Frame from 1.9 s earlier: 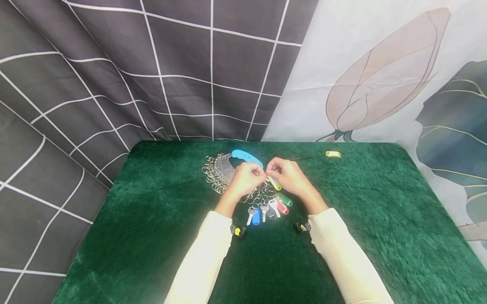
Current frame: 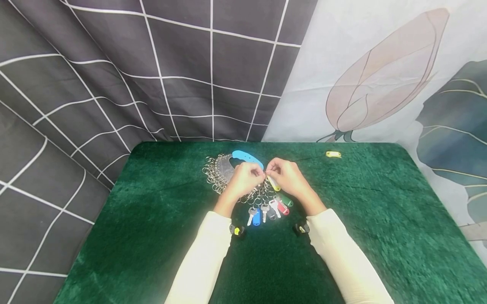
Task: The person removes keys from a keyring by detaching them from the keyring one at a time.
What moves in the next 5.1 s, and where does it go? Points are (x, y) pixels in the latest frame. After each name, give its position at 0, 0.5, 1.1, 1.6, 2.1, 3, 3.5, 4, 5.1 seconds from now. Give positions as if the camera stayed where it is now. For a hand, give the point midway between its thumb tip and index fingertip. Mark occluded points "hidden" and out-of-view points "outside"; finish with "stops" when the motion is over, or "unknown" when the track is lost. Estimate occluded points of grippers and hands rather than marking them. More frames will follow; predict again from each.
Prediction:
key with yellow tag: (274, 183) (275, 183) (274, 183) (279, 179) (284, 166) (293, 159) (304, 156) (328, 155) (356, 161)
left hand: (266, 178) (266, 179) (267, 179) (268, 179) (276, 181) (280, 179) (280, 178) (269, 181) (242, 196)
right hand: (271, 172) (273, 171) (272, 172) (278, 167) (287, 155) (300, 148) (314, 144) (337, 143) (363, 152)

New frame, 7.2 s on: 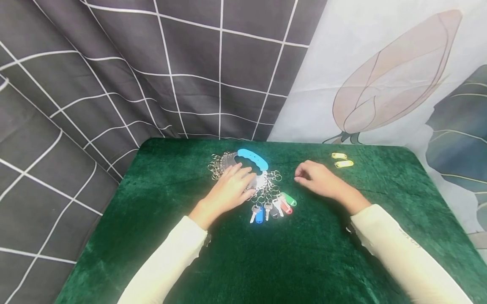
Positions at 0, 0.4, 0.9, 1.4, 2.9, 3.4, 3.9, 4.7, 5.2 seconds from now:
key with green tag: (289, 199) (289, 199) hidden hidden (283, 188) stops
left hand: (258, 183) (260, 182) (268, 183) (270, 180) (277, 182) (276, 182) (276, 182) (272, 179) (272, 179)
right hand: (300, 178) (287, 189) (283, 189) (284, 190) (280, 178) stops

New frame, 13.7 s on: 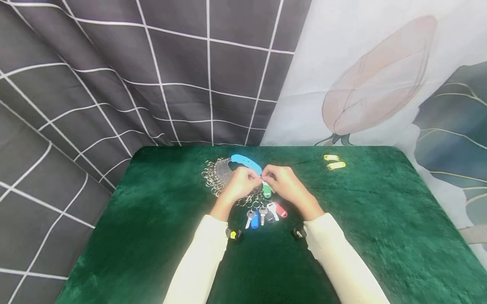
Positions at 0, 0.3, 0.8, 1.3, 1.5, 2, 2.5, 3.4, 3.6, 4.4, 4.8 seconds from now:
key with green tag: (267, 190) (266, 190) (265, 188) (264, 189) (265, 188) (264, 188) (265, 189) (277, 173) (279, 172) (316, 173) (338, 172)
left hand: (263, 182) (263, 182) (263, 182) (261, 185) (262, 183) (261, 184) (264, 185) (269, 182) (274, 183) (276, 188) (264, 188)
right hand: (265, 177) (267, 178) (266, 176) (265, 176) (265, 176) (265, 175) (266, 176) (280, 167) (289, 164) (325, 163) (347, 164)

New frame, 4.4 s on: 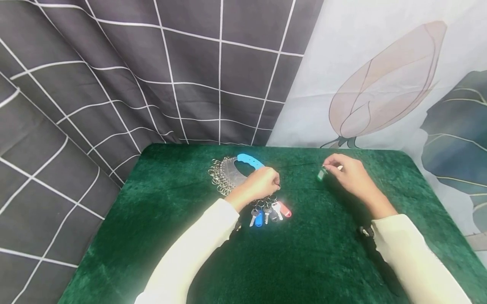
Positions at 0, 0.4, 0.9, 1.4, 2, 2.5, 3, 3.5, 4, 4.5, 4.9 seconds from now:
key with green tag: (321, 174) (343, 173) (367, 173) hidden hidden (346, 177) stops
key with red tag: (283, 210) (283, 210) (283, 210) (283, 210) (283, 210) (283, 210) (283, 210) (283, 210) (286, 206) (281, 196) (281, 195)
left hand: (281, 187) (269, 187) (251, 189) (244, 192) (246, 192) (252, 190) (259, 190) (263, 194) (266, 195) (273, 191) (274, 186)
right hand: (330, 165) (352, 166) (376, 166) (359, 168) (339, 175) (308, 174) (284, 192) (280, 202) (284, 197) (278, 187) (278, 184)

